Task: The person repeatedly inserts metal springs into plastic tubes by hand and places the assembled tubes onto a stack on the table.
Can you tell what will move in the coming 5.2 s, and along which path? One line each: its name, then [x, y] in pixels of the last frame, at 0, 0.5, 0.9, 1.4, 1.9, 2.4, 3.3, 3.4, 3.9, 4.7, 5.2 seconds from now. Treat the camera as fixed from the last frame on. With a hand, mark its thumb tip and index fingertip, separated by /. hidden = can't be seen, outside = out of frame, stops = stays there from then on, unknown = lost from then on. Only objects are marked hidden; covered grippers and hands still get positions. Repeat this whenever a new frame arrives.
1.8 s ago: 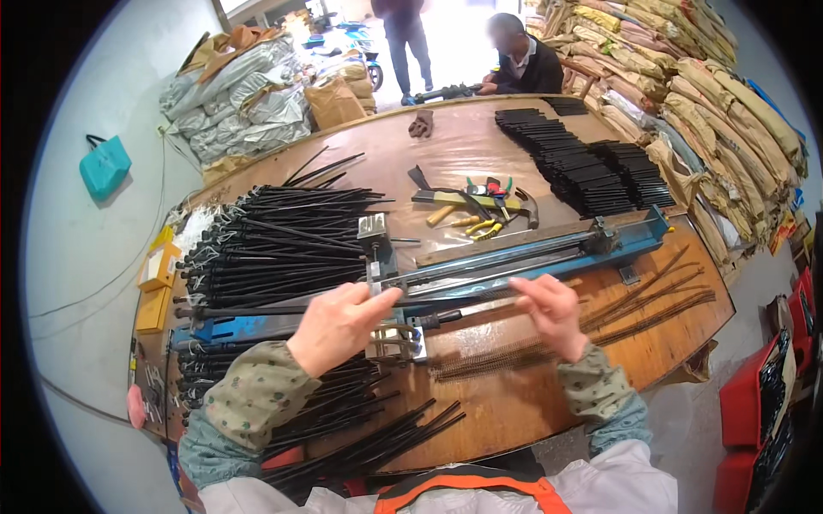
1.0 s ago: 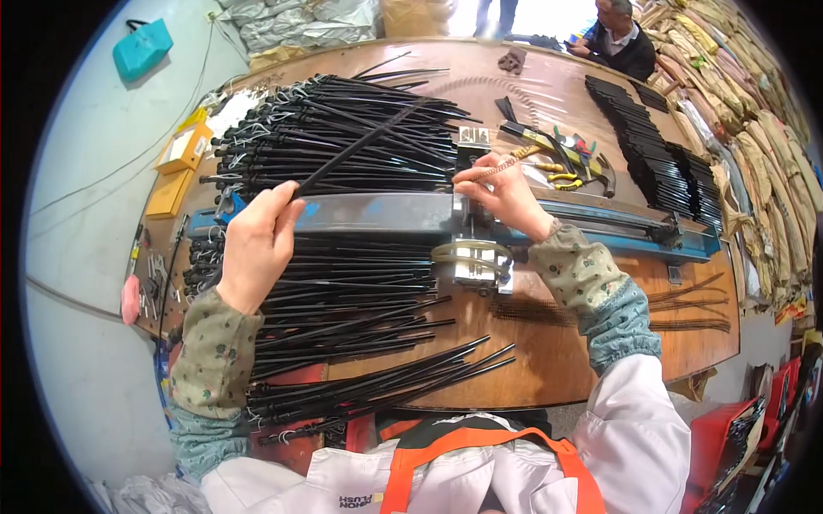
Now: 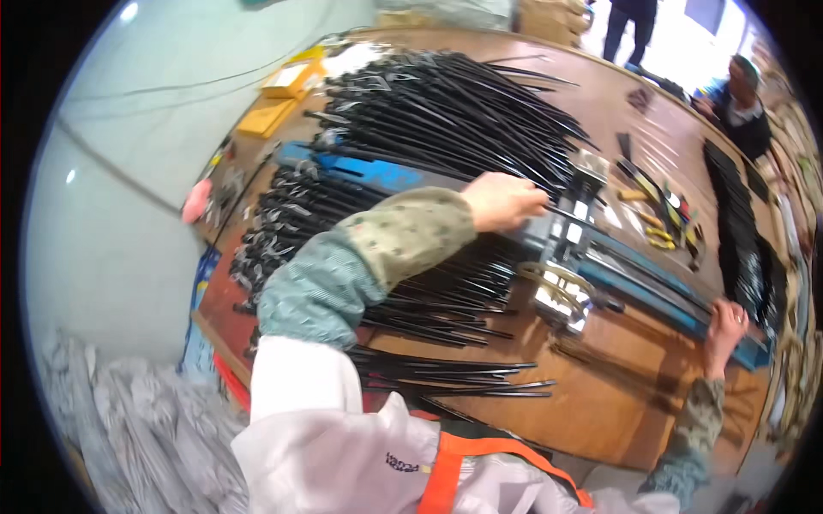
black plastic tube: hidden hidden hidden hidden hidden hidden [432, 298] [438, 305] [601, 246] [579, 253] [516, 237]
long metal coil spring: hidden hidden hidden hidden hidden hidden [650, 397] [660, 404] [699, 349] [681, 359] [658, 336]
left hand: [536, 217]/[533, 206] [540, 218]/[534, 207] [535, 217]/[522, 209] [533, 215]/[521, 211] [534, 219]/[525, 212] [469, 197]/[470, 189] [511, 343]/[514, 331] [516, 351]/[519, 340] [617, 276]/[644, 276] [604, 306]/[641, 307] [565, 282]/[601, 283]
right hand: [717, 309]/[718, 305] [715, 302]/[717, 298] [674, 303]/[680, 283] [609, 316]/[618, 296] [579, 331]/[595, 310] [590, 343]/[595, 343] [563, 358]/[559, 341] [567, 363]/[568, 342] [665, 333]/[689, 309] [641, 332]/[689, 308] [630, 331]/[643, 310]

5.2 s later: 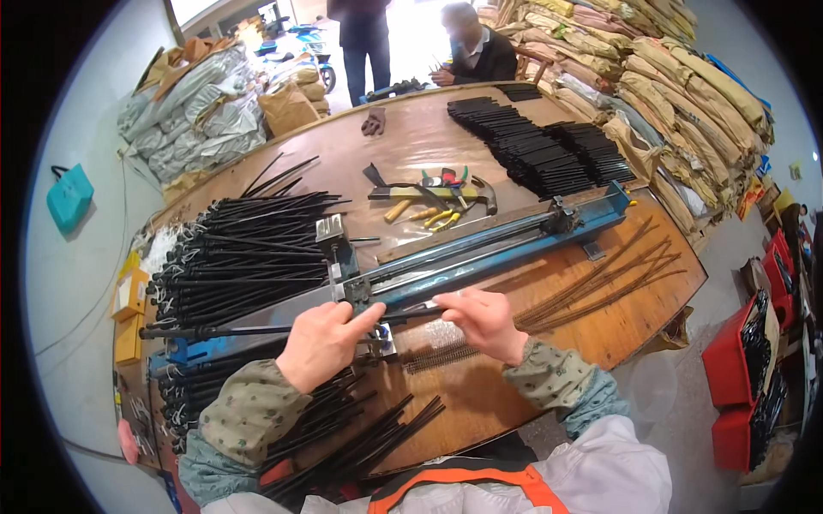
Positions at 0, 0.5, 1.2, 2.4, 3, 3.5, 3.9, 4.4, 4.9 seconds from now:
black plastic tube: [293, 329] [204, 309] [205, 341] [302, 303] [297, 301] [255, 283] hidden hidden hidden
black plastic tube: hidden hidden hidden hidden hidden hidden hidden [283, 405] [315, 402]
long metal coil spring: [469, 298] [309, 142] [296, 254] hidden hidden hidden hidden hidden hidden
left hand: [356, 329]/[379, 309] [213, 308]/[207, 291] [218, 336]/[215, 325] [337, 294]/[330, 288] [331, 292]/[323, 295] [299, 277]/[292, 272] [308, 379]/[294, 376] [340, 389]/[330, 387] [366, 394]/[357, 393]
right hand: [445, 315]/[439, 293] [361, 261]/[358, 259] [394, 246]/[400, 247] [499, 248]/[486, 232] [433, 318]/[422, 305] [444, 367]/[442, 340] [437, 352]/[436, 343] [446, 356]/[433, 349] [432, 373]/[417, 352]

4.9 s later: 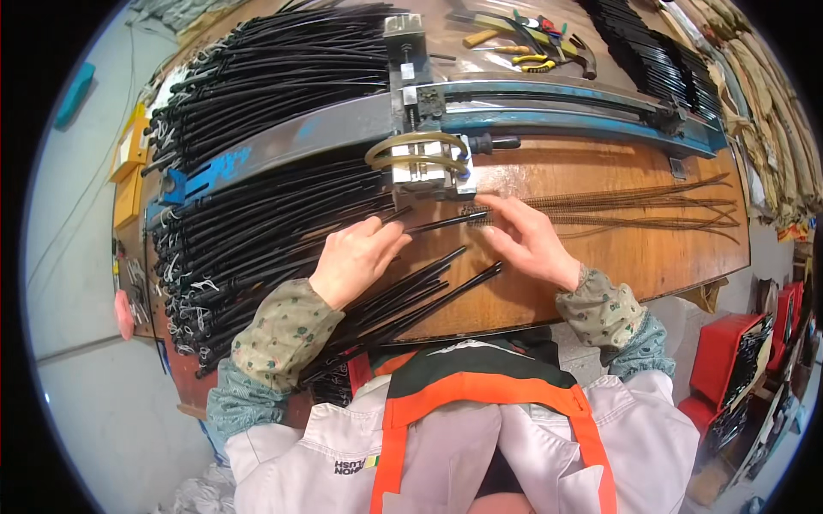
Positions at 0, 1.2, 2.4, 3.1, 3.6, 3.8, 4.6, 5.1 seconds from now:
black plastic tube: [337, 247] [465, 101] [196, 123] [202, 180] [203, 178] [202, 181] [214, 187] [203, 188]
long metal coil spring: [598, 224] [663, 167] outside outside outside outside outside [308, 31]
left hand: [405, 242]/[393, 239] [509, 129]/[527, 110] [224, 107]/[214, 94] [219, 170]/[212, 160] [218, 167]/[212, 157] [215, 174]/[209, 164] [228, 177]/[219, 168] [222, 175]/[213, 164]
right hand: [493, 230]/[481, 200] [631, 151]/[647, 132] [507, 99]/[502, 98] [384, 81]/[384, 79] [378, 78]/[379, 77] [396, 111]/[402, 113] [398, 79]/[393, 75] [399, 94]/[400, 92]

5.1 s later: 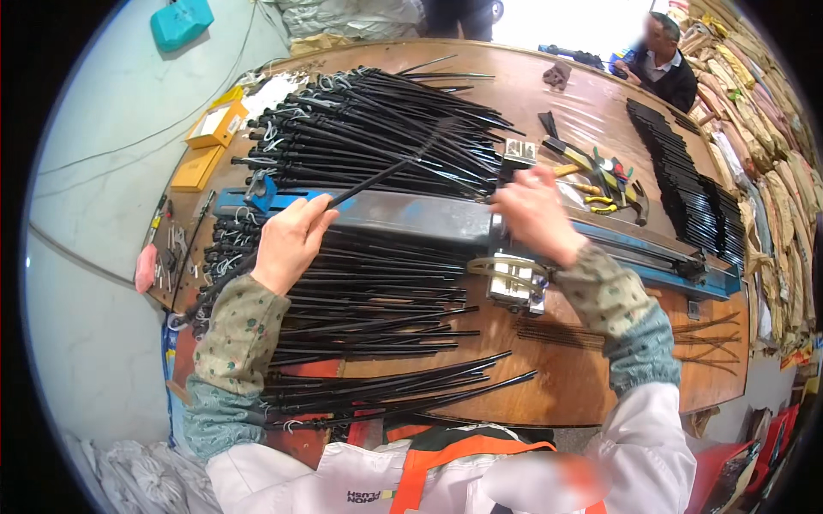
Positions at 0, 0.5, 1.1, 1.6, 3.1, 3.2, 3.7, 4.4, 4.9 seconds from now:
black plastic tube: [309, 216] [437, 198] [436, 203] [438, 200] hidden hidden hidden hidden hidden
black plastic tube: hidden hidden hidden hidden [337, 279] [347, 293] [404, 336] [565, 241] [540, 220]
long metal coil spring: hidden hidden hidden hidden hidden hidden [627, 352] [681, 318] [656, 303]
left hand: [331, 214]/[326, 200] [475, 207]/[467, 200] [477, 213]/[471, 208] [477, 208]/[463, 208] [392, 285]/[386, 278] [412, 298]/[407, 289] [486, 347]/[476, 337] [585, 268]/[613, 256] [550, 233]/[576, 226]
right hand: [499, 209]/[500, 208] [671, 252]/[672, 253] [667, 256]/[668, 249] [585, 296]/[590, 275] [535, 331]/[532, 322] [532, 333]/[530, 327] [539, 345]/[534, 326] [657, 292]/[675, 275] [636, 307]/[643, 291]

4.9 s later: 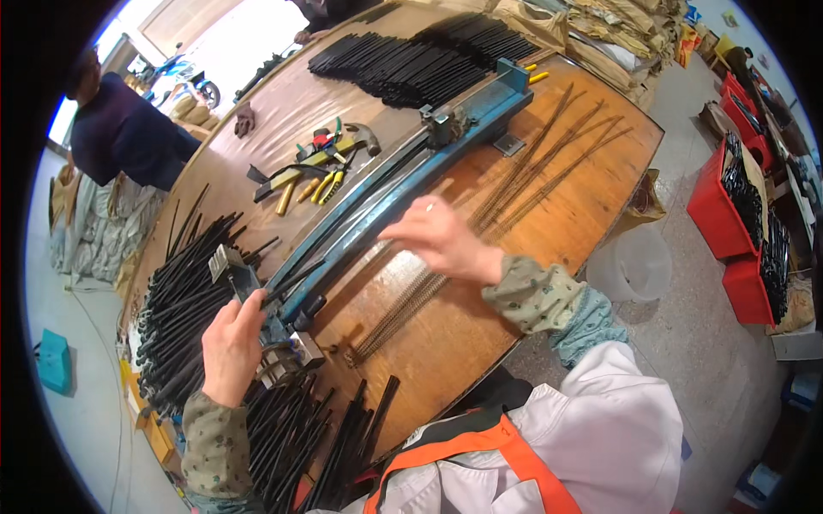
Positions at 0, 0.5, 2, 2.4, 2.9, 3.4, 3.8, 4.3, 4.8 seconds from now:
black plastic tube: [234, 328] [222, 370] [190, 426] [222, 353] [237, 342] [235, 340] [233, 342] [233, 344] [180, 349]
long metal coil spring: [411, 225] [351, 267] [174, 316] hidden hidden hidden hidden hidden hidden
left hand: [256, 316]/[260, 291] [246, 362]/[242, 338] [194, 419]/[184, 409] [241, 338]/[236, 329] [247, 321]/[246, 322] [251, 320]/[248, 328] [250, 324]/[247, 331] [249, 320]/[245, 329] [199, 341]/[193, 335]
right hand: [394, 254]/[383, 237] [375, 264]/[370, 255] [254, 323]/[254, 320] [394, 154]/[395, 152] [406, 151]/[407, 147] [353, 272]/[331, 258] [342, 304]/[326, 289] [338, 310]/[329, 286] [402, 335]/[379, 334]

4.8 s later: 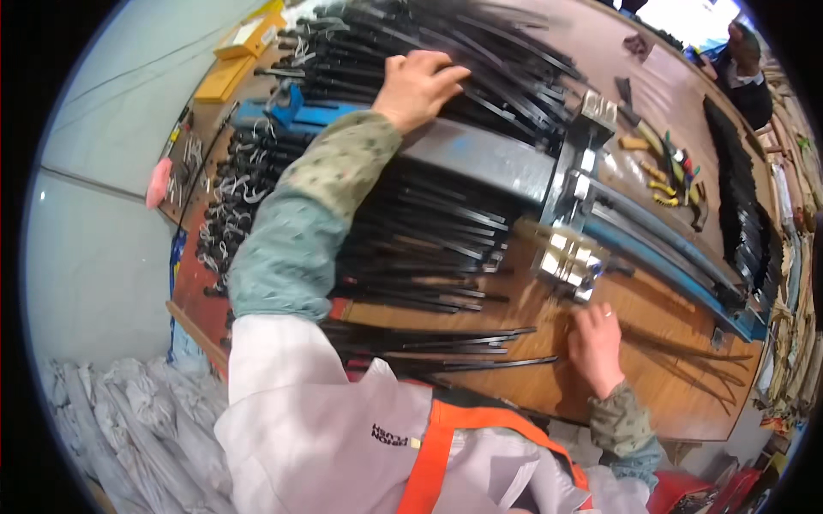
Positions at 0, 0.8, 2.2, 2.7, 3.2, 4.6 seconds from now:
black plastic tube: hidden [385, 253] [622, 219] [593, 191] [555, 177] [461, 130]
long metal coil spring: hidden [650, 355] [700, 346] [689, 312] [680, 299] hidden
left hand: [460, 90]/[465, 80] [461, 280]/[461, 271] [642, 270]/[659, 266] [618, 239]/[641, 232] [592, 229]/[616, 224] [506, 159]/[509, 147]
right hand: [581, 336]/[576, 315] [550, 315]/[549, 298] [696, 320]/[712, 311] [684, 324]/[704, 309] [676, 311]/[686, 294] [717, 272]/[718, 272]

